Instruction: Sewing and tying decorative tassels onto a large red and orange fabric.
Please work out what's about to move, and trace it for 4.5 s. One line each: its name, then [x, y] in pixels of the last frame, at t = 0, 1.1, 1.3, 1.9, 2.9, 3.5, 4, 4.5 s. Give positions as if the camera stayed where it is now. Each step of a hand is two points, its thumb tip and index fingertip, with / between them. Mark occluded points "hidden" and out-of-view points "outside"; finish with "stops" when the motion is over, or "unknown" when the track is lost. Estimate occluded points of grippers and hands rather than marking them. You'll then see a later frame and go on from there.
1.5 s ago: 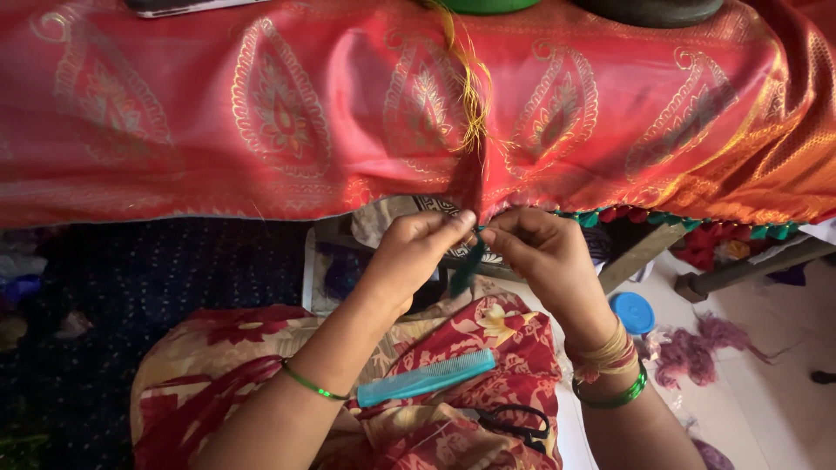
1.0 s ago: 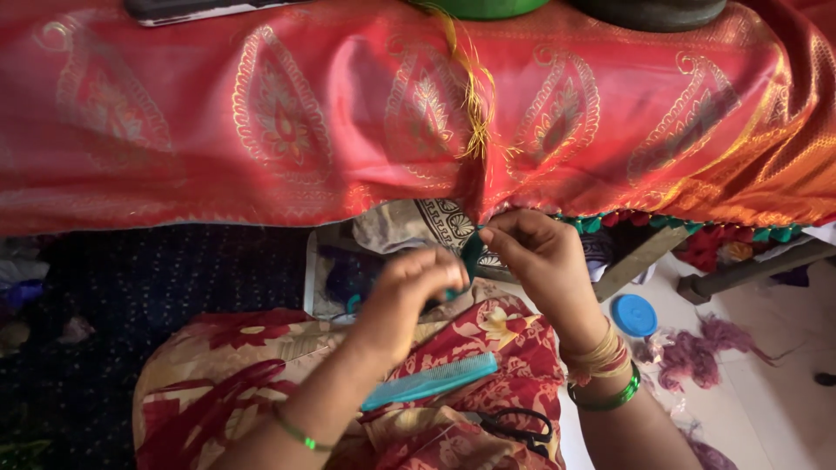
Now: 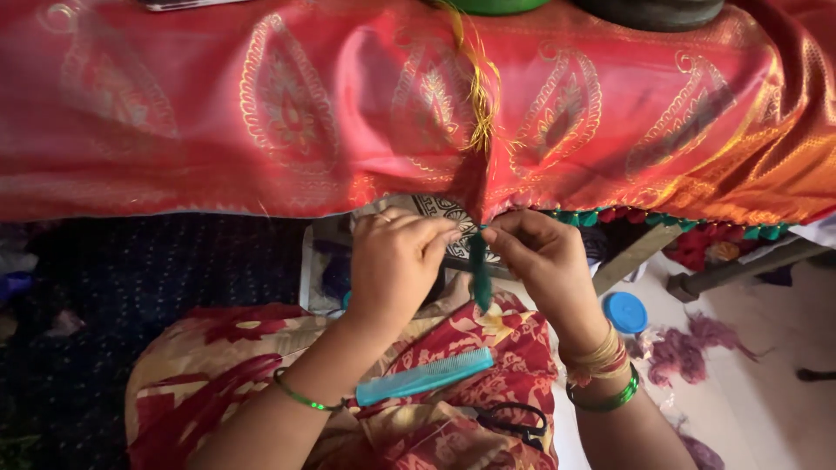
green silk thread bundle: [481, 272] [473, 277] [470, 279] hidden [489, 278] [476, 261] [473, 275] [469, 290]
left hand: [455, 232]/[451, 226] [482, 256]/[480, 250] [477, 251]/[474, 248] [476, 254]/[474, 257] [463, 238]/[471, 221] [466, 227]/[459, 232] [482, 250]/[482, 239] [471, 246]/[461, 240]
right hand: [489, 235]/[489, 238] [509, 246]/[501, 232] [499, 248]/[500, 228] [496, 258]/[496, 240] [508, 239]/[507, 231] [522, 249]/[501, 232] [514, 245]/[507, 230] [488, 252]/[478, 227]

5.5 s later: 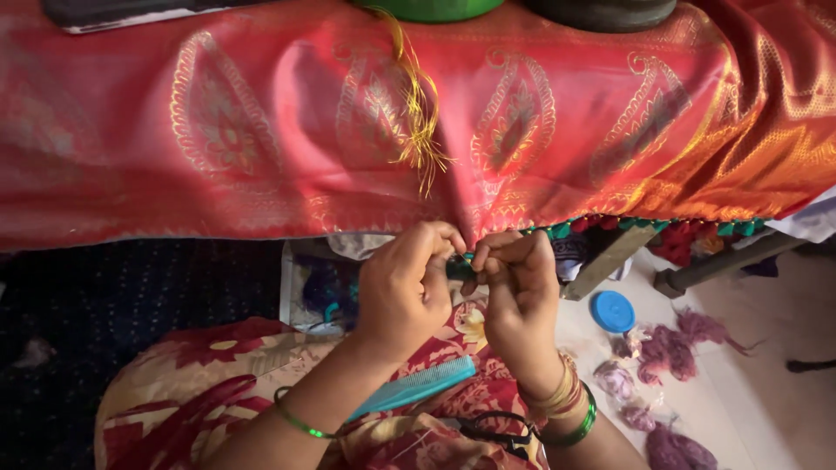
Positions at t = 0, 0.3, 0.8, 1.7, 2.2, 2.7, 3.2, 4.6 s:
black-handled metal scissors: [478, 428] [478, 428] [478, 428] [507, 410] [504, 353] [503, 339] [549, 368] [558, 275]
green silk thread bundle: [458, 269] [436, 302] hidden hidden [440, 242] [433, 253] [427, 265] [439, 272]
single gold thread strand: hidden [458, 267] [442, 235] [440, 238] [438, 239] [434, 243] hidden hidden
left hand: [441, 253]/[448, 249] [444, 275]/[440, 273] [428, 237]/[426, 234] [438, 243]/[434, 247] [424, 246]/[420, 248] [421, 252]/[415, 254] [421, 235]/[424, 224] [448, 251]/[460, 256]
right hand: [488, 262]/[497, 260] [460, 289]/[458, 286] outside/[486, 441] outside/[523, 446] [550, 428]/[544, 407] [527, 412]/[535, 397] [539, 392]/[544, 377] [580, 338]/[591, 306]

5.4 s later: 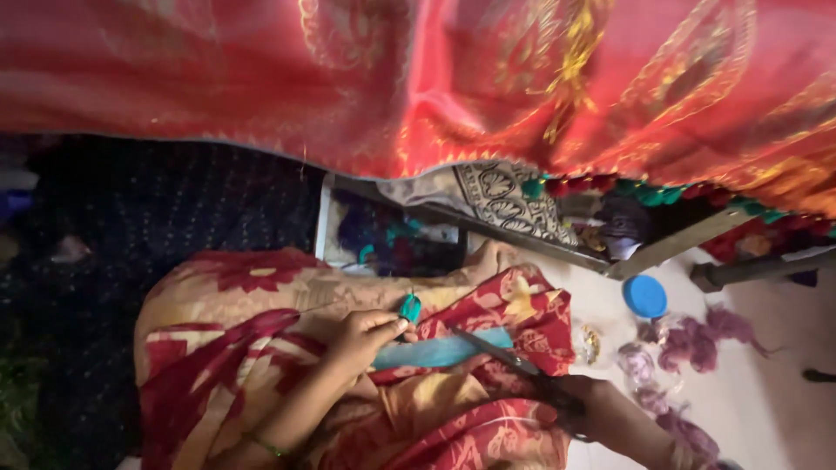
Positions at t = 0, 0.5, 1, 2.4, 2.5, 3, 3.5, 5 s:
green silk thread bundle: [410, 309] [388, 323] [508, 209] [571, 297] [569, 301] [548, 294] [530, 289] [537, 246]
thin metal crochet hook: [320, 308] [320, 308] [320, 308] hidden hidden hidden hidden [588, 249]
left hand: [403, 326]/[412, 331] [384, 330]/[394, 335] [487, 226]/[492, 193] [528, 199]/[527, 211] [521, 190]/[511, 216] [544, 321]/[534, 312] [498, 221]/[501, 219] [515, 232]/[518, 246]
right hand: [560, 418]/[547, 390] [414, 305]/[401, 296] [493, 236]/[495, 227] [588, 299]/[594, 285] [586, 298]/[592, 285] [584, 288]/[588, 282] [539, 264]/[540, 259] [579, 233]/[593, 214]

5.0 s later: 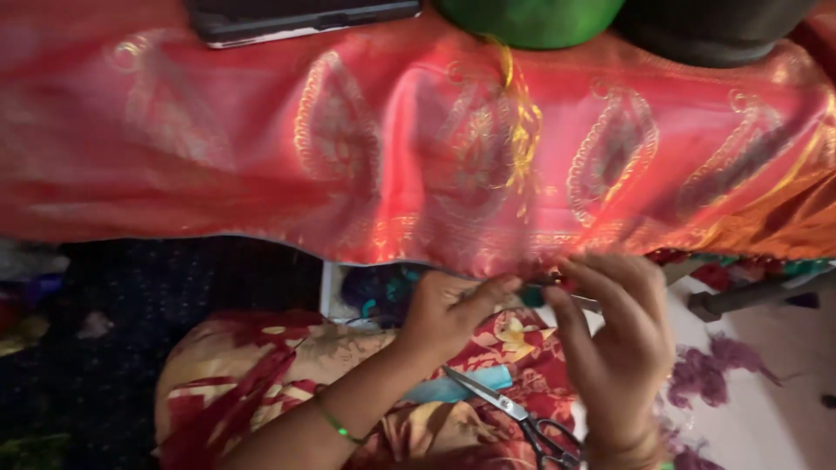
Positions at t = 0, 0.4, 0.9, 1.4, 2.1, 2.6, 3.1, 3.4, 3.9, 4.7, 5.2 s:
turquoise plastic comb: [451, 386] [451, 386] [451, 386] [451, 386] [451, 386] [451, 386] [433, 381] [430, 401] [565, 286] [420, 389] [420, 389]
green silk thread bundle: [529, 295] [495, 304] [498, 289] [552, 251] [486, 283] [484, 273] [481, 262] [473, 271] [471, 300] [478, 276] [481, 324]
thin metal crochet hook: [575, 298] [569, 274] [563, 247] [675, 222] hidden hidden hidden hidden hidden hidden hidden
left hand: [508, 283]/[512, 295] [510, 263]/[525, 285] [503, 256]/[524, 270] [496, 265]/[511, 282] [483, 280]/[497, 282] [496, 264]/[493, 275] [502, 236]/[504, 219] [502, 247]/[498, 243] [500, 247]/[493, 247] [478, 293]/[483, 292] [494, 276]/[497, 290]
right hand: [562, 289]/[571, 273] [535, 271]/[539, 267] [567, 243]/[567, 244] [676, 222]/[684, 236] [533, 278]/[504, 279] [497, 281]/[495, 290] [446, 392]/[428, 367] [470, 384]/[446, 366] [562, 296]/[536, 272] [497, 253]/[473, 254] [502, 286]/[480, 304]

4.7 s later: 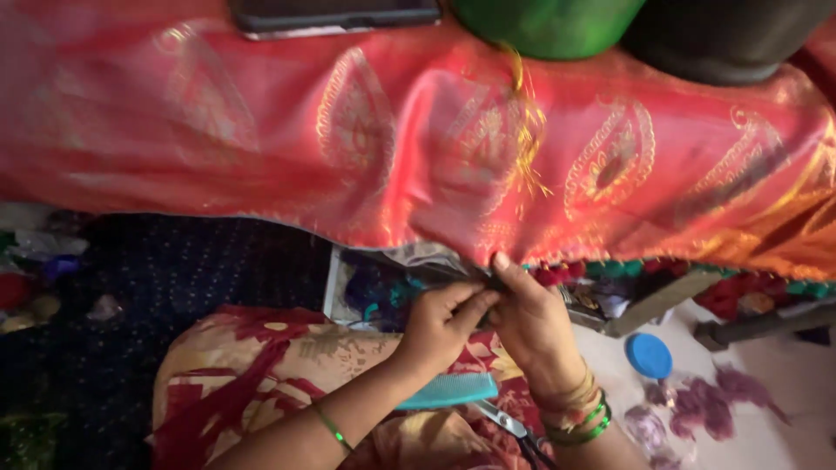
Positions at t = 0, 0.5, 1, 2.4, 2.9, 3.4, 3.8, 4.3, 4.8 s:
green silk thread bundle: [494, 283] [494, 330] hidden hidden hidden [478, 301] [480, 289] [484, 274] [485, 270]
single gold thread strand: hidden hidden hidden hidden [508, 301] [509, 287] [509, 275] [510, 258] hidden
left hand: [493, 300]/[497, 299] [510, 283]/[512, 297] [506, 280]/[506, 280] [497, 280]/[505, 286] [510, 279]/[508, 293] [510, 277]/[509, 270] [499, 273]/[502, 276] [504, 272]/[501, 264] [490, 275]/[490, 273]
right hand: [514, 262]/[490, 262] [516, 295]/[494, 311] [545, 231]/[547, 230] [488, 331]/[487, 285] [519, 319]/[517, 308] [540, 283]/[526, 271] [503, 265]/[465, 244] [508, 233]/[504, 224] [531, 292]/[505, 274]

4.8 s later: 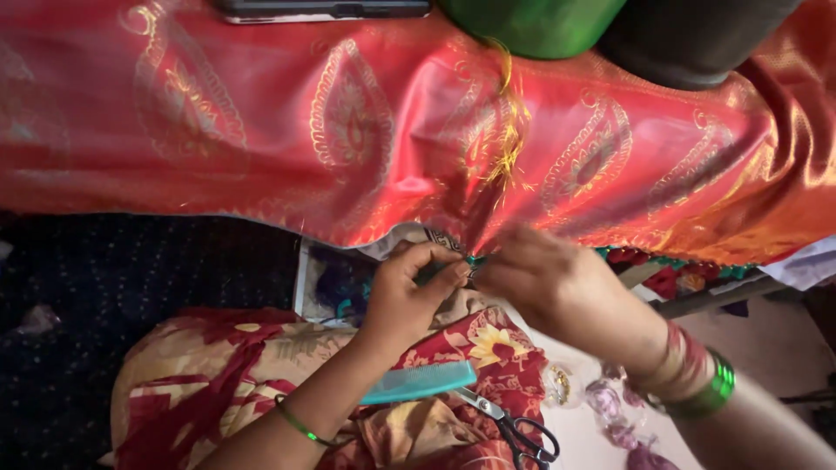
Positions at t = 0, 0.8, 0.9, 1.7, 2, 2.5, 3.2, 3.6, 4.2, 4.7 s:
green silk thread bundle: [455, 265] [469, 264] [457, 266] [472, 266] [429, 275] [442, 272] [445, 283] [456, 289] [459, 296] [454, 300]
single gold thread strand: hidden hidden hidden hidden hidden hidden [473, 273] [468, 271] [467, 275] [439, 273]
left hand: [460, 270]/[460, 268] [454, 270]/[459, 265] [456, 268]/[459, 264] [459, 272]/[462, 265] [456, 270]/[453, 263] [468, 274]/[464, 270] [472, 281]/[461, 278] [459, 275]/[453, 273] [452, 277]/[446, 284] [419, 260]/[426, 269]
right hand: [504, 286]/[479, 271] [508, 283]/[493, 269] [509, 287]/[480, 270] [514, 282]/[496, 270] [488, 262]/[458, 244] [495, 263]/[492, 251] [485, 271]/[479, 274] stops

